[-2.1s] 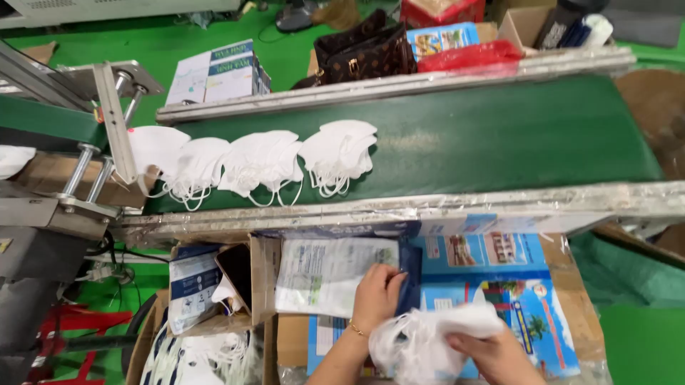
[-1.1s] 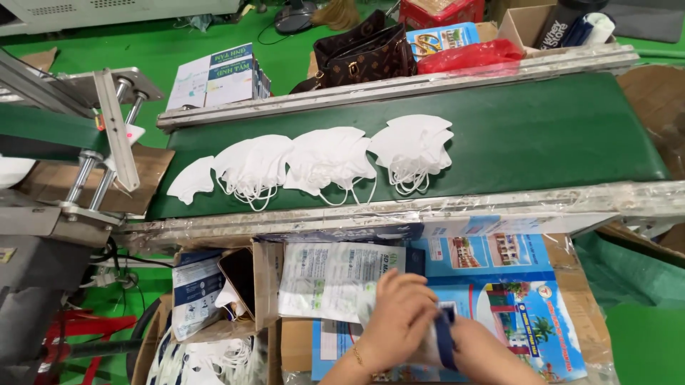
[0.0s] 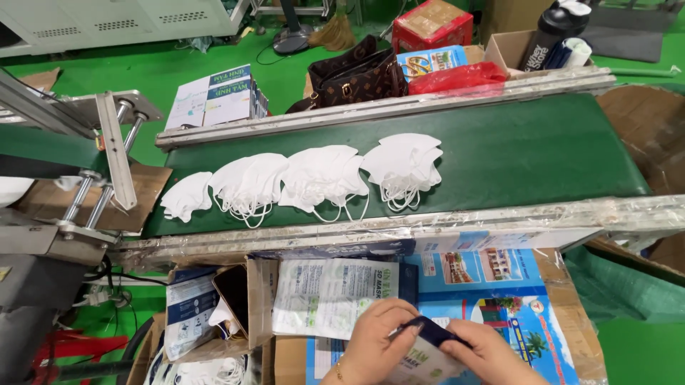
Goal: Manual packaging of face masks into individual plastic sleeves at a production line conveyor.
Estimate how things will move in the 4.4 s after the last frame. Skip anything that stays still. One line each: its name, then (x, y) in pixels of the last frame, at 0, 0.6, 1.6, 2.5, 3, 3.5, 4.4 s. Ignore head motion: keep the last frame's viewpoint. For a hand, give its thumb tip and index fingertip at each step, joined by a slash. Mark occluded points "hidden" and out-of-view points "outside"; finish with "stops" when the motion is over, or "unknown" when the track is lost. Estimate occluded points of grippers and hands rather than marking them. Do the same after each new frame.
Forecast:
stack of white face masks: (404, 166) (399, 161) (441, 325) (444, 314) (481, 337) (455, 307) (430, 319)
white and navy mask pouch: (426, 353) (568, 148) stops
white and navy mask pouch: (342, 297) (342, 297) (342, 297) (342, 297) (342, 297) (335, 296) (385, 316)
left hand: (416, 329)/(413, 325) (430, 194)/(406, 159) (425, 340)/(438, 289) (435, 323)/(433, 286) (393, 299)/(397, 281) (396, 302)/(393, 287) (403, 317)/(393, 294)
right hand: (445, 346)/(452, 341) (446, 315)/(447, 302) (449, 344)/(455, 293) (456, 340)/(462, 287) (505, 337)/(497, 327) (472, 332)/(466, 300) (424, 337)/(416, 328)

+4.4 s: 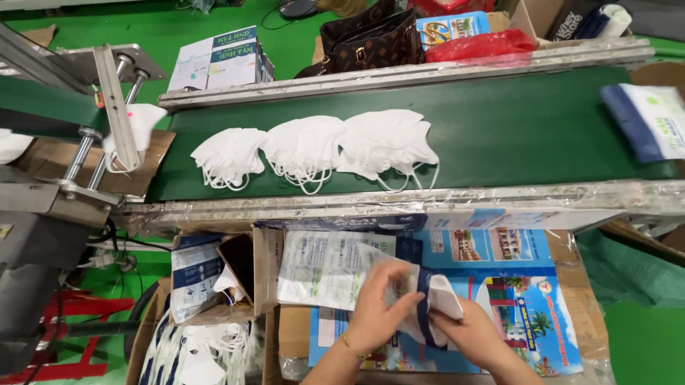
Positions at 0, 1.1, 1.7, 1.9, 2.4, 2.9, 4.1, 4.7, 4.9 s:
stack of white face masks: (385, 142) (385, 142) (385, 142) (385, 142) (419, 142) (470, 260) (454, 303) (477, 284) (462, 294)
white and navy mask pouch: (401, 294) (420, 324) (419, 337) (448, 276) (665, 126) hidden hidden hidden hidden
left hand: (418, 296)/(408, 273) (424, 307)/(421, 300) (430, 310)/(418, 309) (411, 263)/(409, 249) (424, 166)/(420, 138) (431, 270)/(442, 252) (445, 320)/(460, 280) (398, 289)/(395, 260) (394, 276)/(392, 264)
right hand: (433, 316)/(426, 307) (439, 313)/(435, 292) (439, 315)/(439, 312) (490, 279)/(486, 279) (454, 306)/(457, 298) (486, 272)/(476, 240) (439, 311)/(437, 294) (487, 298)/(485, 276) (469, 308)/(466, 285)

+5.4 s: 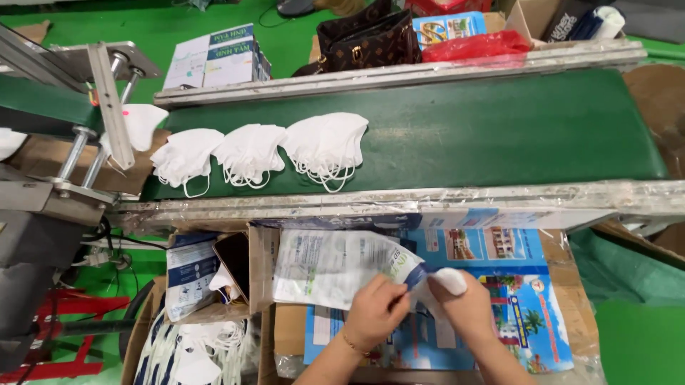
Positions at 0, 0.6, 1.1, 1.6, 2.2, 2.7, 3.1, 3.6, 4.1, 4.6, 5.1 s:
stack of white face masks: (325, 144) (325, 144) (325, 144) (325, 144) (454, 198) (438, 284) (449, 289) (474, 267) (404, 300) (442, 289) hidden
white and navy mask pouch: (385, 269) (403, 314) (419, 327) (557, 176) (613, 118) stops
white and navy mask pouch: hidden hidden (343, 269) (343, 269) (343, 269) (343, 269) (343, 269) (342, 271) (377, 256) (389, 280) (414, 301)
left hand: (406, 295)/(404, 289) (412, 285)/(410, 285) (423, 306)/(420, 299) (408, 182)/(387, 149) (423, 223)/(431, 205) (420, 318)/(433, 258) (423, 294)/(429, 263) (399, 288)/(397, 269) (403, 271)/(392, 272) (420, 292)/(413, 290) (391, 260)/(390, 264)
right hand: (428, 286)/(432, 278) (416, 326)/(414, 315) (431, 307)/(427, 302) (519, 257)/(508, 247) (509, 263)/(490, 236) (438, 303)/(443, 270) (457, 303)/(454, 291) (487, 291)/(481, 264) (423, 298)/(426, 276) (433, 304)/(424, 296) (433, 318)/(427, 291)

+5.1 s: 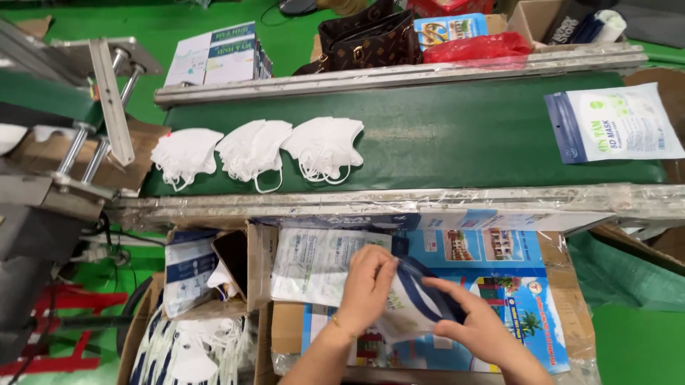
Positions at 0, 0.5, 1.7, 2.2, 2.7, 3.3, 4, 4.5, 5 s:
stack of white face masks: (323, 147) (323, 147) (458, 249) (449, 298) (488, 294) (406, 309) (445, 292) hidden hidden
white and navy mask pouch: (415, 299) (415, 332) (628, 139) stops
white and navy mask pouch: hidden (340, 266) (340, 266) (340, 266) (339, 268) (367, 263) (370, 274) (403, 321) (411, 306)
left hand: (393, 260)/(392, 264) (421, 314)/(418, 305) (446, 279)/(449, 240) (433, 313)/(452, 267) (392, 282)/(392, 263) (411, 286)/(403, 279) (425, 303)/(417, 302) (419, 292)/(418, 290) (388, 265)/(387, 267)
right hand: (434, 318)/(428, 292) (433, 314)/(427, 306) (472, 277)/(475, 258) (441, 309)/(440, 284) (493, 284)/(488, 268) (421, 306)/(421, 288) (436, 306)/(438, 294) (430, 328)/(425, 322) (433, 313)/(428, 303)

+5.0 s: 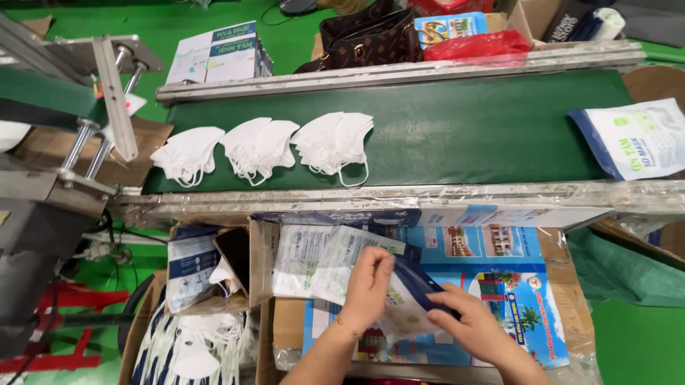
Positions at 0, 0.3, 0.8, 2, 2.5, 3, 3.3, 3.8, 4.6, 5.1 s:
stack of white face masks: (333, 142) (333, 142) (333, 142) (429, 251) (441, 293) (475, 295) (456, 278) (422, 294) (442, 281) hidden
white and navy mask pouch: (412, 299) (413, 323) (416, 304) (604, 141) stops
white and navy mask pouch: (353, 265) (353, 265) (353, 265) (353, 265) (353, 265) (359, 264) (361, 266) (363, 260) (363, 266) (406, 319)
left hand: (390, 259)/(389, 261) (425, 298)/(422, 291) (405, 274)/(403, 272) (409, 268)/(395, 217) (434, 312)/(449, 266) (403, 293)/(404, 273) (406, 276)/(400, 274) (410, 285)/(395, 280) (419, 289)/(412, 289) (418, 295)/(414, 296)
right hand: (433, 307)/(429, 297) (436, 306)/(432, 290) (441, 305)/(448, 303) (446, 280)/(447, 261) (427, 312)/(436, 277) (497, 293)/(488, 275) (473, 297)/(467, 280) (433, 296)/(437, 278) (431, 289)/(432, 277) (436, 340)/(420, 307)

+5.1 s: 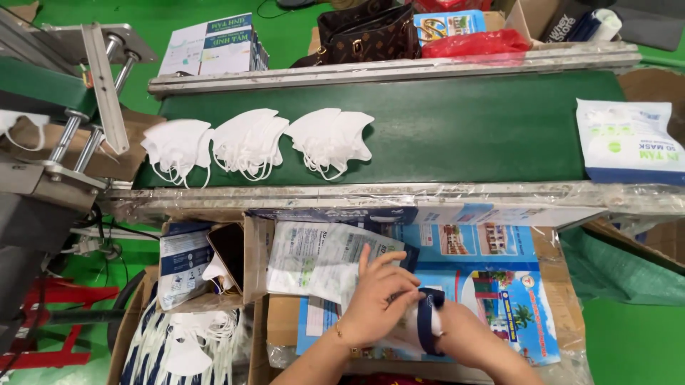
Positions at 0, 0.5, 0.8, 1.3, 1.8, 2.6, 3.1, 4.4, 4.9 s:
stack of white face masks: (331, 138) (331, 138) (331, 138) (331, 138) (319, 129) (430, 297) (460, 292) (440, 285) hidden
white and navy mask pouch: (407, 321) (416, 317) (408, 318) (408, 311) (587, 121) (587, 121) (587, 121) hidden hidden
white and navy mask pouch: (345, 262) (345, 262) (345, 262) (345, 262) (345, 262) (345, 262) (353, 262) (366, 273) (405, 323)
left hand: (416, 296)/(412, 297) (410, 291)/(407, 290) (405, 295)/(405, 291) (394, 288)/(397, 280) (335, 151)/(321, 128) (422, 329)/(427, 265) (401, 273)/(404, 254) (414, 293)/(407, 292) (416, 292)/(416, 292)
right hand: (432, 340)/(417, 308) (430, 329)/(427, 324) (434, 308)/(432, 282) (436, 304)/(440, 303) (480, 278)/(469, 265) (428, 310)/(436, 264) (472, 296)/(466, 285) (439, 282)/(441, 275) (426, 330)/(416, 295)

